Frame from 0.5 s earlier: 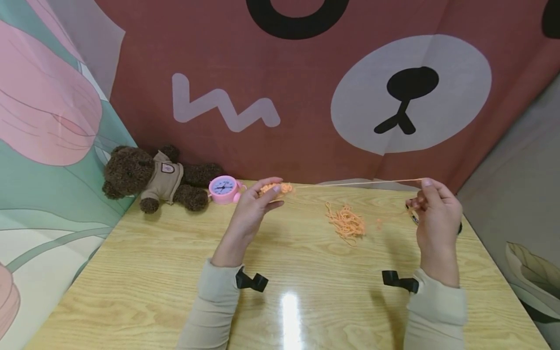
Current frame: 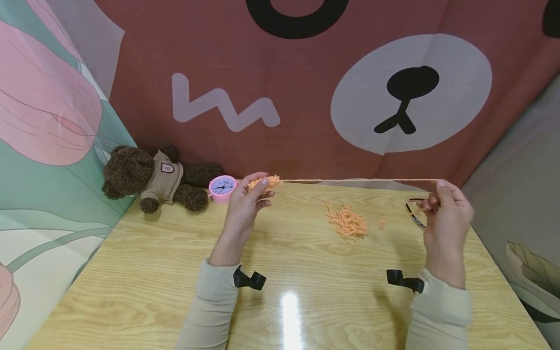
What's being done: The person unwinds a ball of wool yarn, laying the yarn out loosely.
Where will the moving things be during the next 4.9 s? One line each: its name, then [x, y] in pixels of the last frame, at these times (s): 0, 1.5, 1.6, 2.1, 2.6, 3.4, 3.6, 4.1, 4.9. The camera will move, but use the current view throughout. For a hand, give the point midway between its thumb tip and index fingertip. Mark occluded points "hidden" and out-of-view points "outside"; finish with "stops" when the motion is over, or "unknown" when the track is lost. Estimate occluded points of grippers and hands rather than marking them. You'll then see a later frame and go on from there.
orange ball of wool yarn: [265, 182] [278, 193] [277, 192] [271, 188] [269, 186] [257, 181] [261, 182] [277, 192] [289, 200]
left hand: [270, 178] [288, 188] [286, 187] [280, 185] [275, 180] [262, 176] [267, 178] [288, 188] [303, 198]
right hand: [438, 181] [343, 195] [351, 192] [391, 183] [407, 182] [445, 191] [429, 190] [378, 187] [320, 206]

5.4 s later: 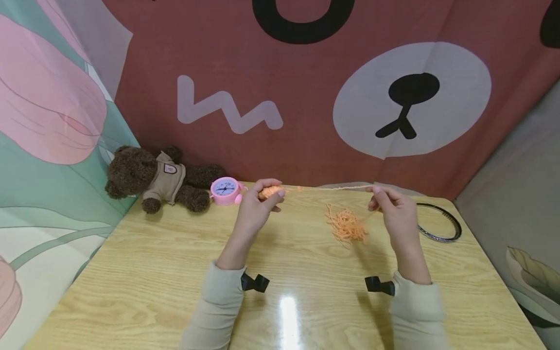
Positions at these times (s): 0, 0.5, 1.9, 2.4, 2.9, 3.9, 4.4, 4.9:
orange ball of wool yarn: [272, 192] [257, 186] [292, 204] [287, 193] [293, 201] [273, 190] [275, 189] [270, 185]
left hand: [285, 188] [269, 183] [299, 194] [294, 194] [300, 201] [283, 188] [280, 190] [272, 180]
right hand: [373, 188] [419, 187] [300, 217] [335, 199] [348, 193] [375, 187] [388, 184] [411, 183]

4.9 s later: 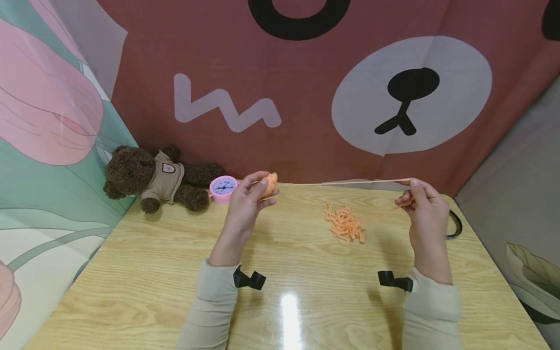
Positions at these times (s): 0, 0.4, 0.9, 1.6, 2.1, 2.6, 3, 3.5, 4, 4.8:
orange ball of wool yarn: [269, 184] [264, 183] [264, 181] [304, 208] [288, 202] [295, 201] [297, 210] [287, 197] [281, 202] [275, 191]
left hand: [271, 178] [268, 179] [264, 176] [307, 200] [300, 198] [298, 199] [303, 206] [293, 194] [295, 198] [279, 186]
right hand: [411, 180] [433, 181] [438, 183] [312, 207] [340, 196] [360, 185] [369, 183] [402, 176] [427, 176] [436, 181]

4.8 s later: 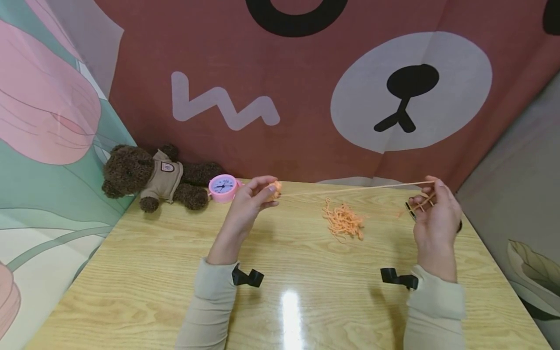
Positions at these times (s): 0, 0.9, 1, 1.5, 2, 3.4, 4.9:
orange ball of wool yarn: [274, 190] [259, 183] [259, 183] [276, 189] [290, 197] [286, 193] [270, 184]
left hand: [278, 184] [262, 177] [262, 177] [279, 181] [293, 182] [294, 189] [273, 181]
right hand: [435, 178] [443, 181] [442, 181] [395, 184] [345, 191] [353, 186] [440, 180]

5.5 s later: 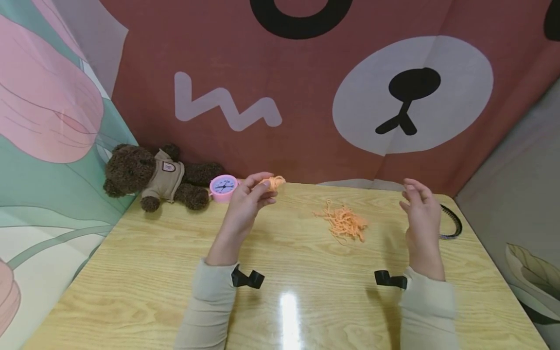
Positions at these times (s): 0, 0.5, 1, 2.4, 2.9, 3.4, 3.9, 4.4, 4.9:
orange ball of wool yarn: [274, 183] [300, 205] [284, 194] [266, 181] [273, 184] [303, 203] [299, 207] [287, 197] [282, 190]
left hand: [273, 180] [305, 200] [293, 191] [267, 176] [274, 179] [303, 195] [305, 200] [295, 192] [286, 185]
right hand: [410, 181] [311, 205] [347, 191] [436, 181] [423, 182] [312, 206] [331, 198] [362, 191] [354, 190]

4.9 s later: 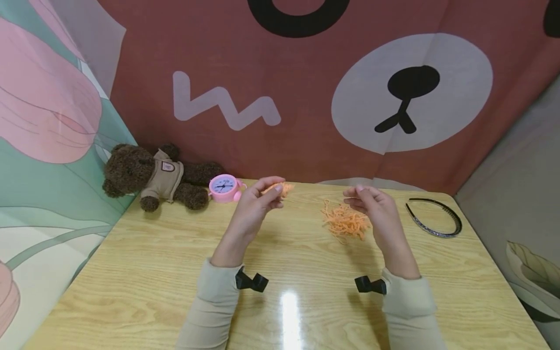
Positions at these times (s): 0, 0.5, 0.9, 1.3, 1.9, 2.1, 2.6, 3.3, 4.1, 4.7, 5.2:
orange ball of wool yarn: [281, 190] [298, 198] [289, 194] [287, 190] [283, 192] [279, 191] [264, 190] [260, 194] [258, 193] [251, 191] [247, 192]
left hand: [285, 184] [300, 197] [293, 190] [291, 187] [286, 185] [281, 183] [274, 178] [275, 180] [269, 181] [258, 173] [254, 171]
right hand: [354, 189] [310, 203] [305, 214] [343, 187] [367, 180] [370, 179] [380, 177] [421, 176] [429, 177] [445, 183] [448, 185]

